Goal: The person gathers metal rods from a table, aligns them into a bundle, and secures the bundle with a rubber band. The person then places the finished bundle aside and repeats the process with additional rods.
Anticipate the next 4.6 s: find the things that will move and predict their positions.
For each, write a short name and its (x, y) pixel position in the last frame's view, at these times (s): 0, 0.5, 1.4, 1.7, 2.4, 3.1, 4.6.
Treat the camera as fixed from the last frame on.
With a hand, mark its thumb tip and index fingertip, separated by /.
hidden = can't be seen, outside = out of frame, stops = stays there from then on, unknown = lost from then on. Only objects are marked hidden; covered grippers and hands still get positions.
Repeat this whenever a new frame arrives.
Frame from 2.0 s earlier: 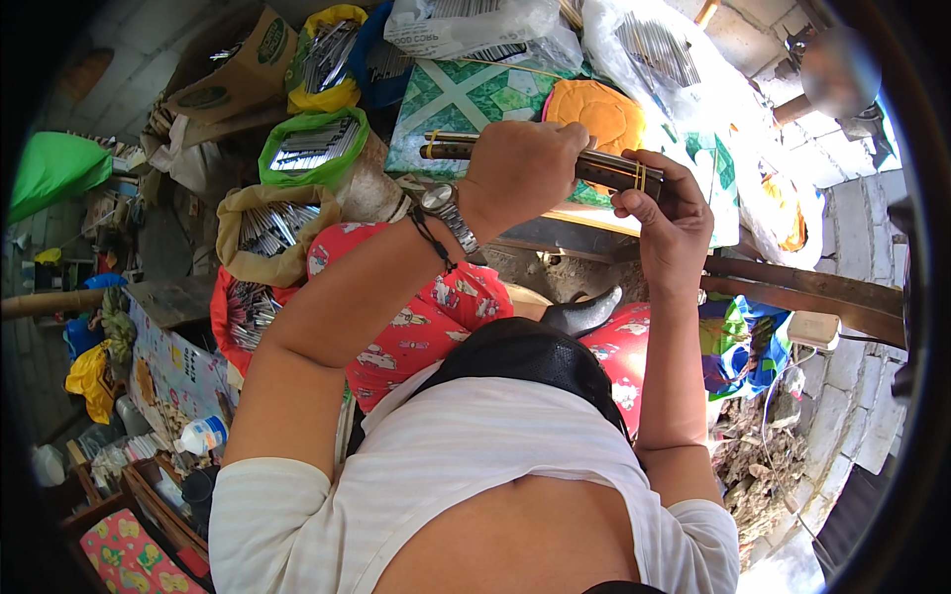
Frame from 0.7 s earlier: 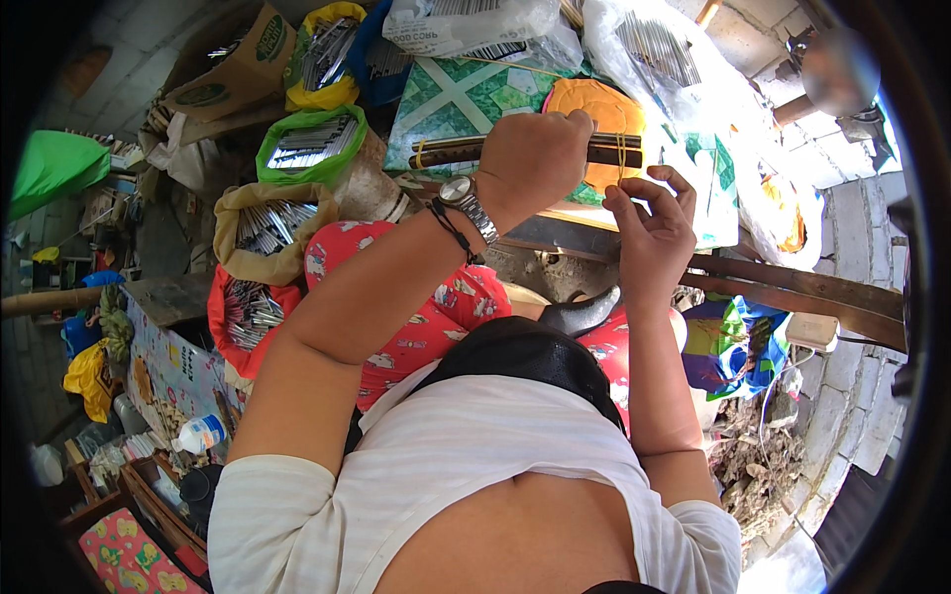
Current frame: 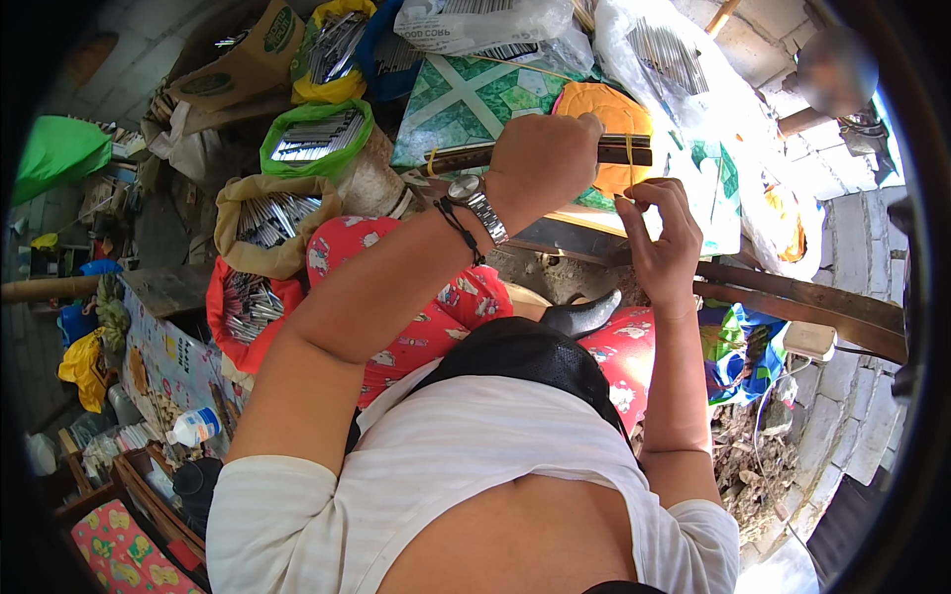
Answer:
bundle of wooden sticks and metal rods with yellow rubber bands: (538, 150) (546, 154) (528, 144) (528, 146) (507, 159) (516, 161) (519, 215)
left hand: (586, 143)/(577, 143) (599, 144)/(580, 141) (574, 176)/(565, 168) (576, 179)/(567, 173) (555, 174)/(551, 170) (565, 175)/(559, 170) (583, 163)/(565, 175)
right hand: (621, 204)/(632, 203) (627, 192)/(627, 188) (629, 192)/(619, 194) (620, 190)/(616, 191) (608, 222)/(603, 215) (607, 263)/(608, 236) (496, 293)/(510, 287)

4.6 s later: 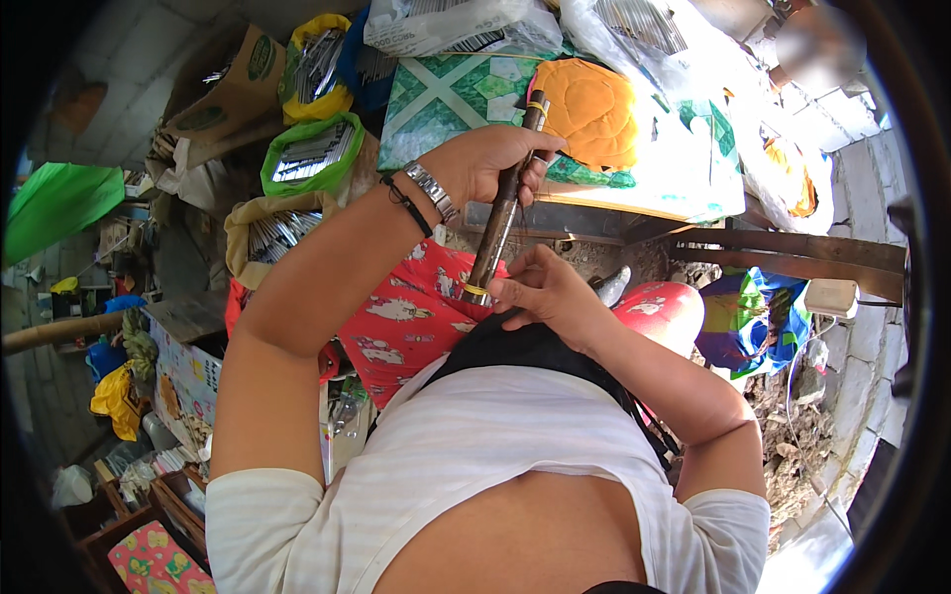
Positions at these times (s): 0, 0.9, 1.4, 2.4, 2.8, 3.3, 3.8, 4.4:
bundle of wooden sticks and metal rods with yellow rubber bands: (505, 200) (561, 171) (569, 146) (601, 139) (603, 111) (594, 95) (594, 88) (590, 82)
left hand: (563, 140)/(547, 155) (535, 129)/(538, 162) (455, 101)/(460, 85) (523, 135)/(529, 98) (531, 106)/(535, 79) (531, 92)/(534, 67) (534, 86)/(534, 59) (275, 173)/(267, 163)
right hand: (489, 280)/(508, 274) (624, 225)/(607, 218) (679, 179)/(653, 181) (680, 186)/(679, 150) (672, 150)/(669, 120) (671, 133)/(668, 105) (676, 125)/(677, 92) (682, 193)/(682, 174)

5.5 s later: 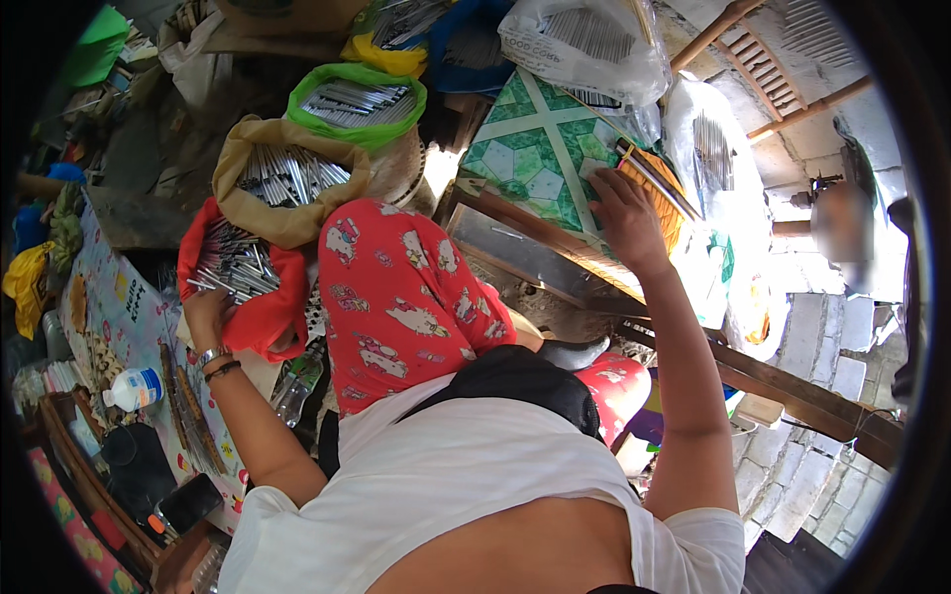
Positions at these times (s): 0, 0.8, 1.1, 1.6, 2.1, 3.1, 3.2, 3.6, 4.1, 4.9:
short silver metal rod: hidden hidden hidden hidden (292, 182) (538, 125) (539, 126) hidden hidden hidden
silver metal rod: hidden hidden hidden hidden hidden hidden hidden (341, 101) (412, 48) (543, 138)
left hand: (222, 285)/(224, 294) (527, 148)/(520, 141) (531, 148)/(521, 135) (534, 170)/(531, 154) (538, 170)/(532, 155) (537, 156)/(534, 150) (539, 159)/(535, 151) (559, 173)/(546, 150) (543, 162)/(544, 155) (546, 167)/(542, 162)
right hand: (596, 206)/(597, 178) (556, 170)/(554, 149) (474, 95)/(461, 77) (313, 206)/(313, 204) (324, 200)/(318, 197) (553, 117)/(554, 113) (520, 82)/(522, 77) (354, 113)/(354, 114) (424, 73)/(433, 76) (551, 89)/(556, 92)

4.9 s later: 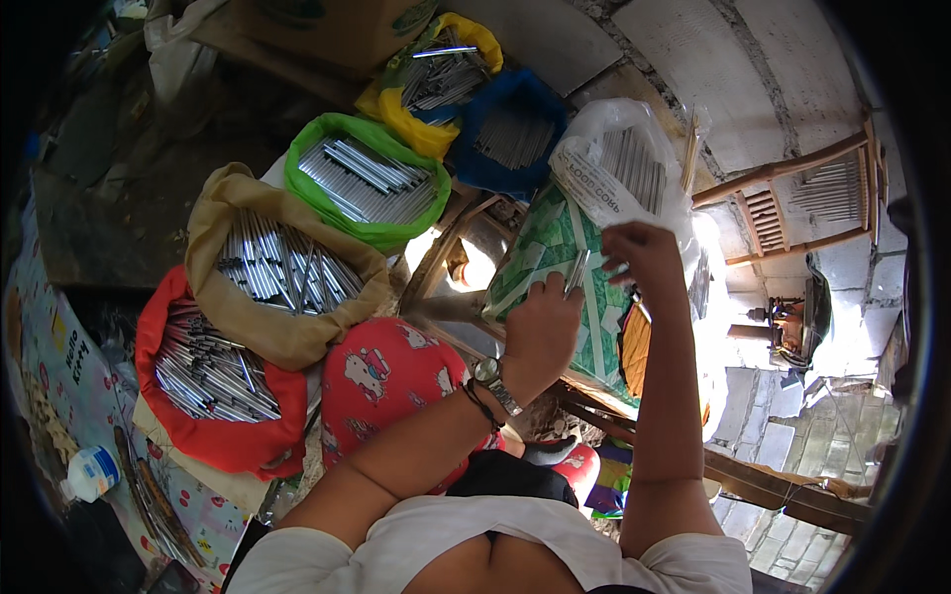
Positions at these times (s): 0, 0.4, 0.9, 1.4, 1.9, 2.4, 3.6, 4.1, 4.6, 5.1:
silver metal rod: hidden hidden hidden (635, 243) (581, 278) hidden hidden hidden hidden hidden
silver metal rod: hidden hidden hidden hidden hidden hidden (605, 290) (584, 282) (584, 282) hidden
silver metal rod: hidden hidden hidden hidden hidden hidden hidden hidden (633, 171) (610, 308)
left hand: (574, 311)/(570, 304) (576, 321)/(574, 307) (588, 336)/(580, 322) (574, 316)/(578, 297) (576, 318)/(572, 296) stops
right hand: (602, 237)/(599, 233) (463, 108)/(463, 105) (443, 90)/(439, 86) (642, 196)/(646, 186) (594, 235)/(599, 223) (510, 135)/(514, 131) (591, 315)/(596, 309) (645, 214)/(640, 213) (625, 165)/(627, 173) (595, 344)/(592, 351)

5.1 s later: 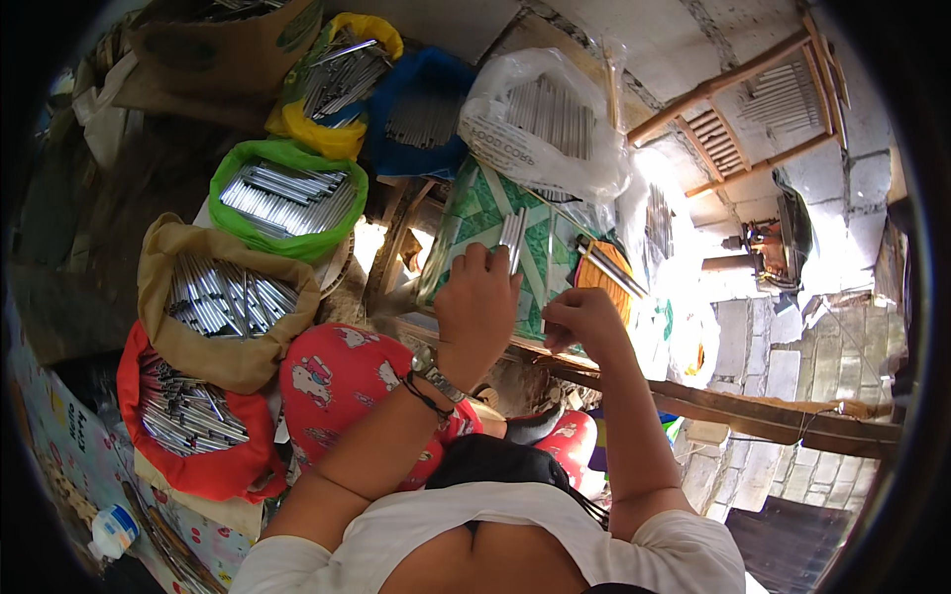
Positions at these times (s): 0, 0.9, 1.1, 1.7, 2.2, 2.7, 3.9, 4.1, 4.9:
silver metal rod: (548, 267) (518, 251) (518, 251) (518, 251) hidden hidden hidden hidden hidden
long silver metal rod: hidden hidden hidden (659, 215) (535, 289) (521, 259) hidden hidden hidden
left hand: (519, 282)/(502, 262) (513, 285)/(500, 256) (514, 284)/(501, 253) (513, 283)/(501, 251) (522, 280)/(497, 240) (515, 286)/(499, 236) (519, 286)/(514, 249) stops
right hand: (544, 308)/(544, 316) (643, 211)/(645, 218) (642, 210)/(645, 215) (656, 220)/(662, 224) (532, 327)/(530, 335) (643, 247)/(647, 256) (694, 310)/(690, 313) (673, 334)/(667, 337) (674, 311)/(673, 311)

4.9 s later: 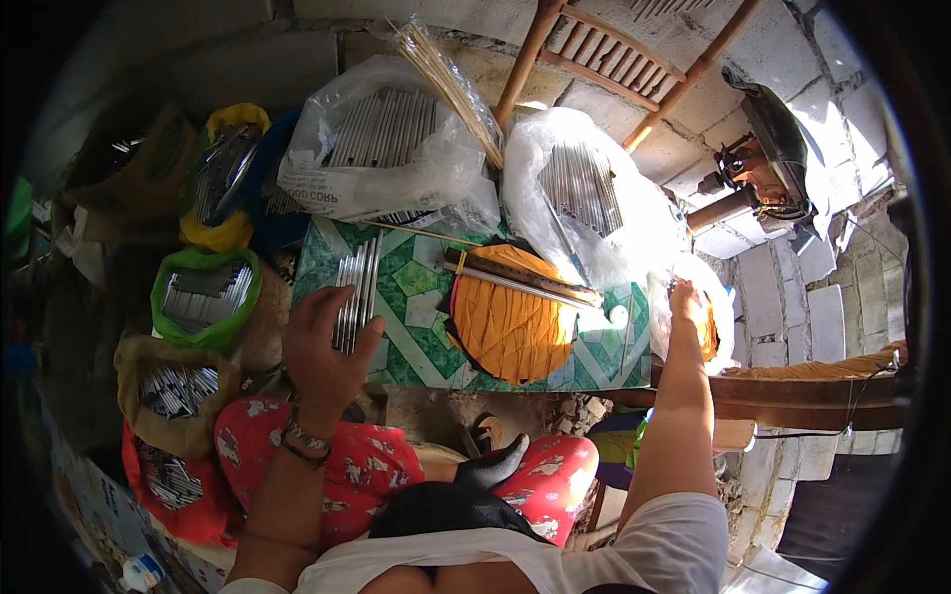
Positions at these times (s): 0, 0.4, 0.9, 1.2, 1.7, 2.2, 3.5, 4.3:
long silver metal rod: hidden hidden hidden hidden (576, 181) (508, 276) hidden hidden
silver metal rod: hidden hidden hidden hidden hidden hidden (437, 121) (427, 318)
left hand: (375, 323)/(350, 293) (373, 325)/(355, 292) (370, 324)/(372, 302) (382, 323)/(374, 298) (386, 329)/(379, 301) (391, 328)/(381, 305) stops
right hand: (676, 286)/(677, 285) (678, 283)/(679, 279) (561, 373)/(556, 354) (413, 403)/(389, 381) (574, 195)/(582, 198) (519, 339)/(516, 329) (451, 147)/(457, 142) (420, 329)/(436, 332)

